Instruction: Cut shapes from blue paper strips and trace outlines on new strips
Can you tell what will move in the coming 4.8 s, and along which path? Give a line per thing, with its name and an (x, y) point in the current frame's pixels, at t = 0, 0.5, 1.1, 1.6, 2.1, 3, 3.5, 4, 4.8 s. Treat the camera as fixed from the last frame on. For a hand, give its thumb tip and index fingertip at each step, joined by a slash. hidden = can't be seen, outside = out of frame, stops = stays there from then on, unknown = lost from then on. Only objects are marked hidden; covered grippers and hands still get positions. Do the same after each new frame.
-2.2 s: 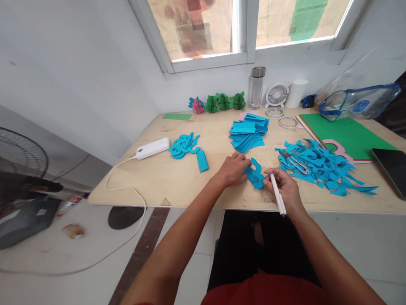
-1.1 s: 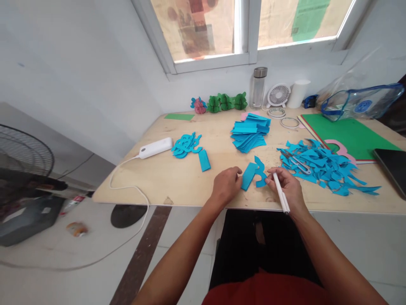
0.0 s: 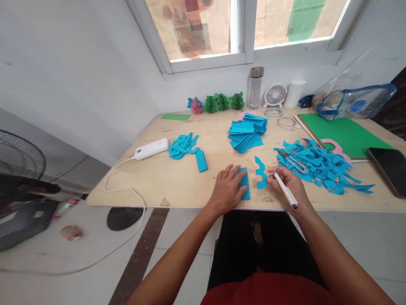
white pen: (285, 190) (281, 190) (269, 193) (267, 203) stops
folded blue paper strip: (245, 183) (254, 183) (252, 183) stops
wavy blue paper template: (261, 173) (256, 175) (252, 182) (249, 182) (247, 182) stops
left hand: (245, 187)/(246, 174) (255, 192)/(254, 179) (251, 194)/(249, 179) (249, 193)/(248, 181) (249, 193)/(248, 179) (250, 193)/(249, 180) (250, 194)/(249, 180) (248, 193)/(249, 179) (247, 192)/(247, 182)
right hand: (265, 179)/(269, 174) (261, 180)/(265, 174) (259, 183)/(259, 178) (258, 189)/(252, 180) (257, 190)/(248, 179) (256, 191)/(249, 180) (257, 191)/(250, 181) (257, 191)/(250, 180) (260, 191)/(250, 182)

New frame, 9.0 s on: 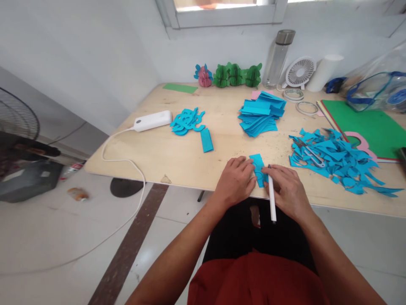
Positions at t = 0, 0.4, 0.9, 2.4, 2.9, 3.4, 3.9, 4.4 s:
white pen: (271, 196) (271, 196) (271, 197) (275, 197) (284, 153) (276, 153) (276, 153) (273, 153)
right hand: (267, 182)/(260, 172) (269, 182)/(259, 171) (269, 183)/(260, 172) (267, 181)/(262, 172) (262, 154)/(260, 154) (257, 154)/(257, 156) stops

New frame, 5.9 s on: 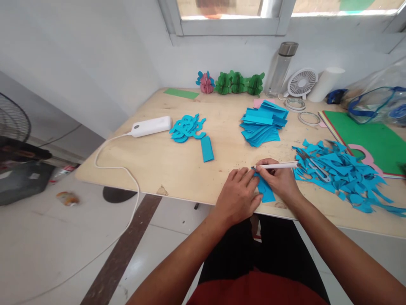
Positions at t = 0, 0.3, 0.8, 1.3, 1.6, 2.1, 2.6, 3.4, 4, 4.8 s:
white pen: (275, 166) (278, 165) (276, 166) (277, 168) (281, 170) (284, 174) (290, 178) (295, 186) stops
right hand: (258, 167)/(257, 168) (259, 167)/(258, 167) (259, 168)/(258, 169) (261, 169)/(259, 170) (263, 171)/(262, 171) (266, 174)/(264, 175) (271, 177)/(268, 177) (272, 184)/(270, 184) stops

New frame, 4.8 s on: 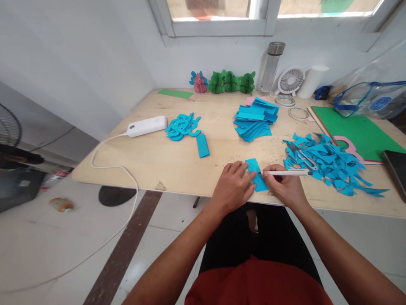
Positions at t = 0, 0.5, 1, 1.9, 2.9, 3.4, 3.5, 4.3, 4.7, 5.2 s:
white pen: (286, 173) (285, 170) (285, 168) (284, 169) (287, 173) (291, 177) (291, 177) (294, 181) (294, 190) (291, 196)
right hand: (264, 174)/(263, 175) (263, 173)/(263, 174) (263, 173)/(264, 175) (263, 173)/(263, 174) (266, 176)/(266, 178) (269, 178)/(268, 179) (269, 178)/(268, 179) (271, 181)/(270, 182) (268, 184)/(266, 184) (268, 188)/(264, 187)

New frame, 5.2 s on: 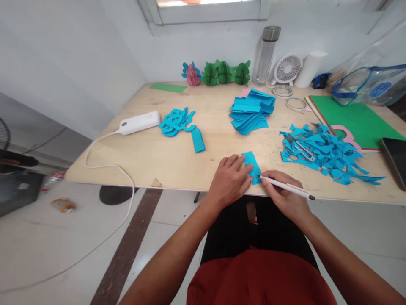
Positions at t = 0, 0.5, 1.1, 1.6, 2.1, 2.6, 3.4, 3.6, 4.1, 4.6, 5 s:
right hand: (265, 180)/(261, 179) (261, 184)/(259, 186) (260, 184)/(258, 186) (260, 184)/(258, 186) (260, 184)/(259, 186) (260, 183)/(259, 186) (260, 184)/(258, 187) (261, 183)/(258, 186) (262, 184)/(260, 185) (265, 182)/(263, 184) (267, 180)/(265, 182)

